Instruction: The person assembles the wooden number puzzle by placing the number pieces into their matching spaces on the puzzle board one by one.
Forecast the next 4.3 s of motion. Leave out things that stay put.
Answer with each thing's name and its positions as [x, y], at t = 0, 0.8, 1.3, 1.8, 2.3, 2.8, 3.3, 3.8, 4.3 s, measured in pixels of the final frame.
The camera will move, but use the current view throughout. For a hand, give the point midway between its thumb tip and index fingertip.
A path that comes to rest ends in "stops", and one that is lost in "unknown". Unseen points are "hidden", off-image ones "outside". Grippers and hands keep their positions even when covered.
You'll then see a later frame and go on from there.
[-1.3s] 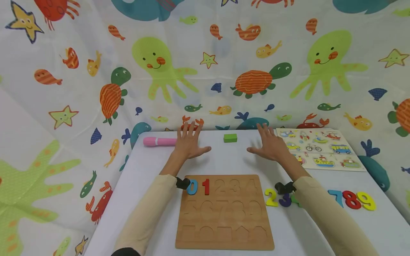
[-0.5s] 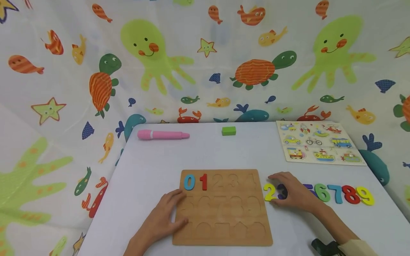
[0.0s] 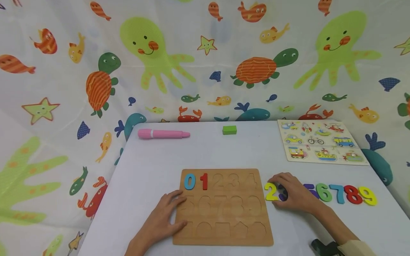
yellow number 2 piece: [272, 191] [272, 187] [255, 176] [228, 177] [220, 179] [218, 181] stops
right hand: [268, 194] [268, 189] [252, 178] [225, 179] [217, 181] stops

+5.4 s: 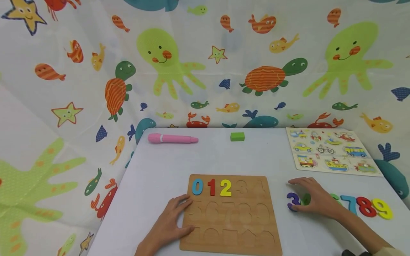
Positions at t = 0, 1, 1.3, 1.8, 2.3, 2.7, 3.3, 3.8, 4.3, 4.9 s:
purple number 3 piece: [293, 201] [294, 201] [292, 196] [278, 187] [256, 183] [245, 185] [243, 187] stops
right hand: [286, 196] [290, 203] [289, 199] [275, 189] [254, 185] [243, 187] [239, 190] stops

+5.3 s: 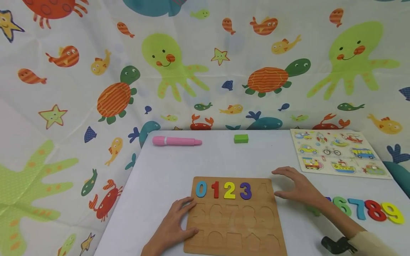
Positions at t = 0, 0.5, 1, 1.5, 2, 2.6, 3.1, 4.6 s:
green number 4 piece: [314, 210] [314, 210] [313, 206] [310, 202] [287, 189] [267, 188] [263, 190] [263, 191]
right hand: [270, 186] [310, 204] [312, 208] [309, 204] [288, 192] [267, 190] [263, 192] [263, 192]

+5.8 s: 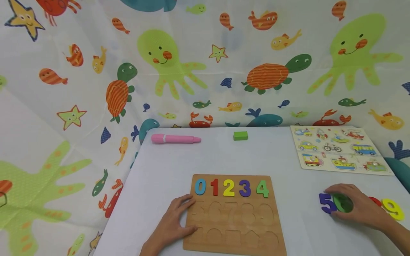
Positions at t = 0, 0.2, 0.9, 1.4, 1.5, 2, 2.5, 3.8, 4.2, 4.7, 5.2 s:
purple number 5 piece: [327, 203] [328, 203] [324, 199] [307, 189] [300, 187] [259, 181] [255, 178] [252, 173] [233, 179] [204, 207] [198, 213]
right hand: [325, 204] [326, 206] [324, 202] [306, 192] [300, 190] [268, 186] [256, 181] [251, 176] [231, 182] [201, 209] [195, 216]

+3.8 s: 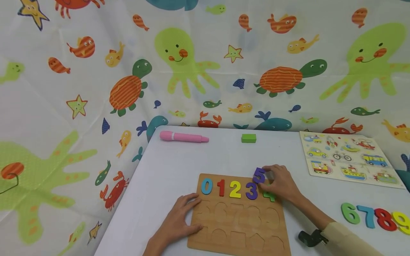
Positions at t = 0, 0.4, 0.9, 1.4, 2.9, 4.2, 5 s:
purple number 5 piece: [259, 176] [240, 180] [210, 206] [204, 211] stops
green number 6 piece: [350, 213] [350, 213] [350, 213] [350, 213] [350, 213] [349, 212] [340, 202]
right hand: [258, 178] [238, 182] [207, 207] [201, 214] [201, 212] [347, 213] [337, 204]

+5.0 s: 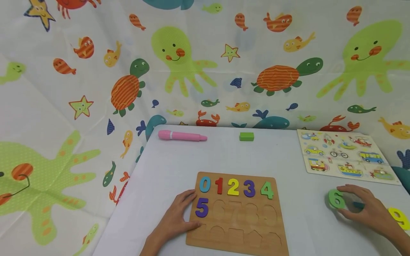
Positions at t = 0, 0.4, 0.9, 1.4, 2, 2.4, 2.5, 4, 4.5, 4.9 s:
green number 6 piece: [337, 199] [306, 188] [271, 181] [244, 191] [225, 206] [220, 209] stops
right hand: [334, 201] [304, 189] [270, 183] [243, 193] [223, 208] [218, 211] [218, 212] [216, 212] [256, 191] [331, 188]

